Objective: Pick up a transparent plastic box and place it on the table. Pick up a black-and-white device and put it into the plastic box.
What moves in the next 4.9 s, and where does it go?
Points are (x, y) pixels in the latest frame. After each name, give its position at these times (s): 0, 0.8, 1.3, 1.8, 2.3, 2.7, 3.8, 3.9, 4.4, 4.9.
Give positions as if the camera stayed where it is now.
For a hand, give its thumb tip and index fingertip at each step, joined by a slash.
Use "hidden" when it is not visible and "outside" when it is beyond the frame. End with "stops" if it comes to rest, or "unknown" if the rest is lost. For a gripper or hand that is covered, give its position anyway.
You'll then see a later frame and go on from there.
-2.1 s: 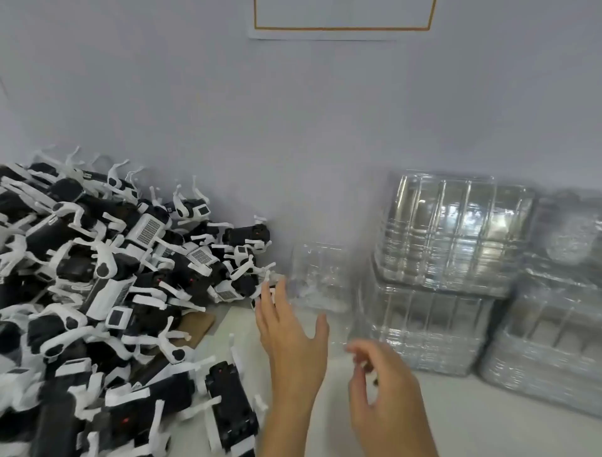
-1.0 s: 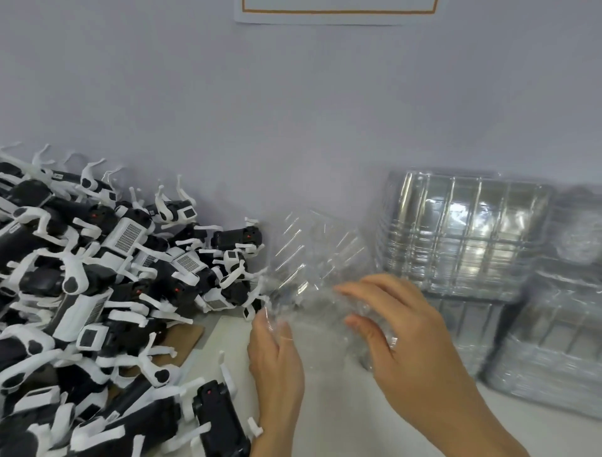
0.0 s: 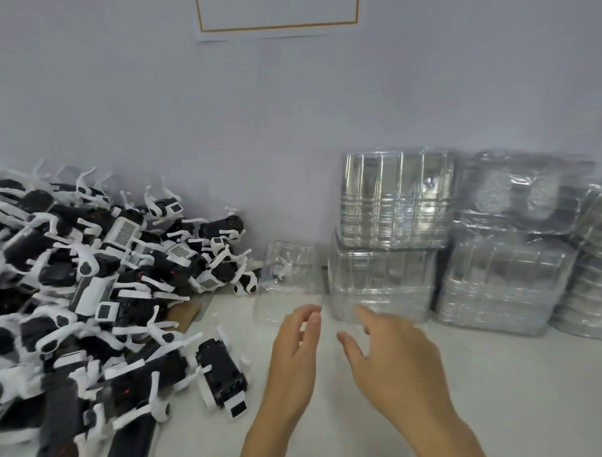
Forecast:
clear plastic tray: (334, 344) (350, 362) (343, 356) (343, 356) (343, 356) (343, 356) (343, 356) (343, 356) (340, 358) (334, 358)
black-and-white robot dog toy: (222, 373) (222, 373) (226, 388) (245, 314) (320, 281) (380, 278) (340, 315) (343, 306) (336, 328) (328, 327)
left hand: (315, 307)/(328, 307) (298, 323)/(293, 297) (254, 392)/(256, 368) (249, 297)/(249, 290) (286, 267)/(284, 268) (286, 295)/(285, 286) (304, 332)/(306, 312) (298, 331)/(303, 311) (306, 332)/(313, 311) (298, 307)/(306, 308)
right hand: (338, 326)/(346, 304) (395, 330)/(398, 308) (415, 318)/(412, 304) (420, 303)/(413, 284) (327, 313)/(341, 268) (372, 300)/(380, 278) (350, 328)/(345, 314) (354, 320)/(344, 307) (345, 336)/(333, 314) (333, 335)/(322, 306)

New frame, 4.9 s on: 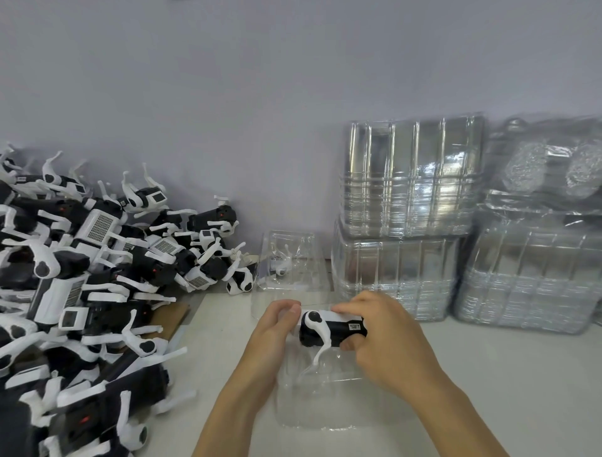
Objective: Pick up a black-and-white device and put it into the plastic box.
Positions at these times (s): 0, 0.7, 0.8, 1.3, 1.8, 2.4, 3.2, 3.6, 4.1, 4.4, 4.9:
black-and-white robot dog toy: (334, 328) (334, 329) (332, 328) (336, 334) (334, 339) (336, 341) (348, 341) (346, 341) stops
left hand: (298, 307)/(307, 308) (297, 309)/(305, 304) (298, 308)/(307, 305) (298, 324)/(305, 303) (298, 338)/(305, 306) (305, 332)/(306, 304) (330, 324)/(309, 303) (320, 314)/(310, 304) (310, 305)/(310, 304) (332, 325)/(310, 301) (329, 327)/(309, 304)
right hand: (339, 339)/(325, 305) (340, 343)/(325, 308) (341, 343)/(324, 309) (341, 339)/(326, 305) (334, 330)/(327, 303) (311, 337)/(310, 332) (371, 321)/(369, 316) (356, 319)/(357, 308) (316, 342)/(311, 324) (347, 331)/(340, 314) (328, 344)/(341, 311)

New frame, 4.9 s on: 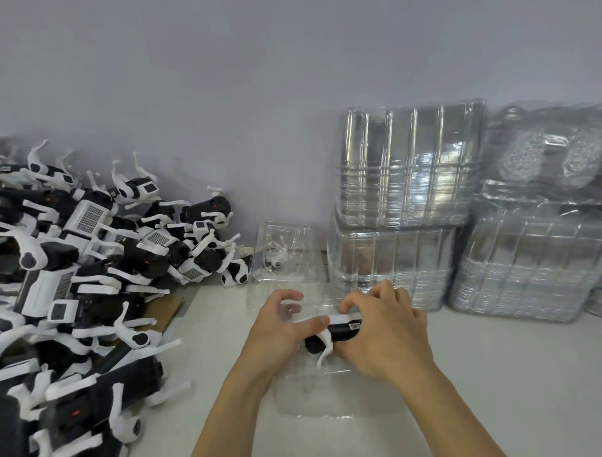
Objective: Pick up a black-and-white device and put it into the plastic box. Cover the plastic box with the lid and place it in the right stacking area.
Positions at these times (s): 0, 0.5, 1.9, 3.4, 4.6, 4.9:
clear plastic tray: (340, 361) (343, 361) (342, 361) (349, 340) (272, 255) (280, 258)
black-and-white robot dog toy: (339, 331) (342, 333) (341, 333) (347, 326) (285, 248) (293, 248)
left hand: (325, 318)/(305, 295) (326, 314)/(306, 294) (326, 317)/(307, 292) (374, 369)/(360, 306) (232, 245)/(281, 248) (245, 245)/(293, 253)
right hand: (324, 335)/(337, 302) (347, 310)/(344, 310) (358, 316)/(333, 318) (412, 268)/(388, 261) (312, 284)/(304, 266) (324, 274)/(313, 262)

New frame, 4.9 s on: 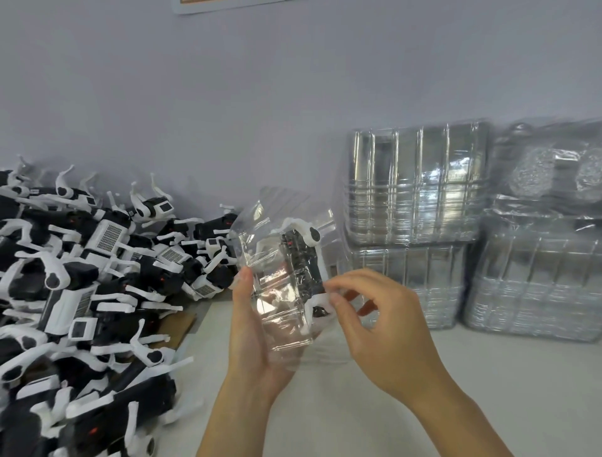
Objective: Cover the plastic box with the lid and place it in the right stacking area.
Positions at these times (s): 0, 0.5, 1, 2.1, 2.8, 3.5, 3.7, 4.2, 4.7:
clear plastic tray: (290, 278) (314, 294) (308, 282) (396, 317) (486, 395) outside stops
black-and-white robot dog toy: (303, 269) (330, 281) (318, 272) (388, 309) (476, 360) outside stops
clear plastic tray: (296, 281) (296, 281) (296, 281) (296, 281) (296, 281) (296, 281) (296, 281) (292, 257) (289, 267)
left hand: (256, 265)/(303, 271) (290, 279)/(322, 278) (270, 268)/(303, 267) (417, 388)/(394, 287) (405, 323)/(375, 305) (550, 367)/(505, 339) (423, 323)/(424, 309) (283, 288)/(295, 272) (338, 304)/(325, 283)
right hand: (333, 293)/(323, 281) (343, 280)/(342, 233) (337, 290)/(342, 240) (408, 270)/(415, 246) (499, 337)/(513, 317) outside (597, 291)/(583, 267) (446, 305)/(431, 287) (389, 300)/(376, 298)

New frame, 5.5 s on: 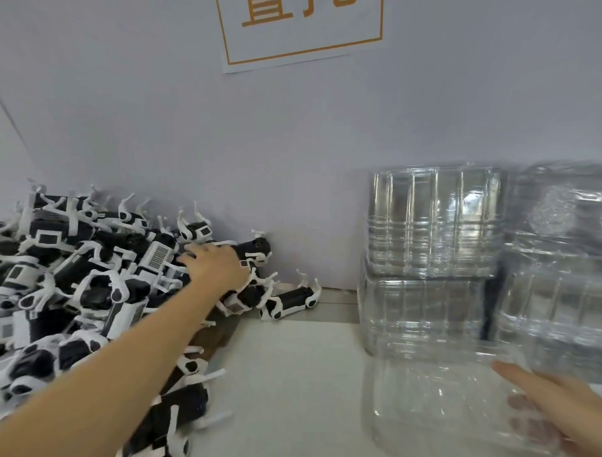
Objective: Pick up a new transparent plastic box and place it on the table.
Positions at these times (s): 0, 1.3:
clear plastic tray: (451, 396) (410, 382)
left hand: (247, 267)/(218, 252) (278, 300)/(285, 301)
right hand: (511, 386)/(520, 402) (397, 290)/(404, 283)

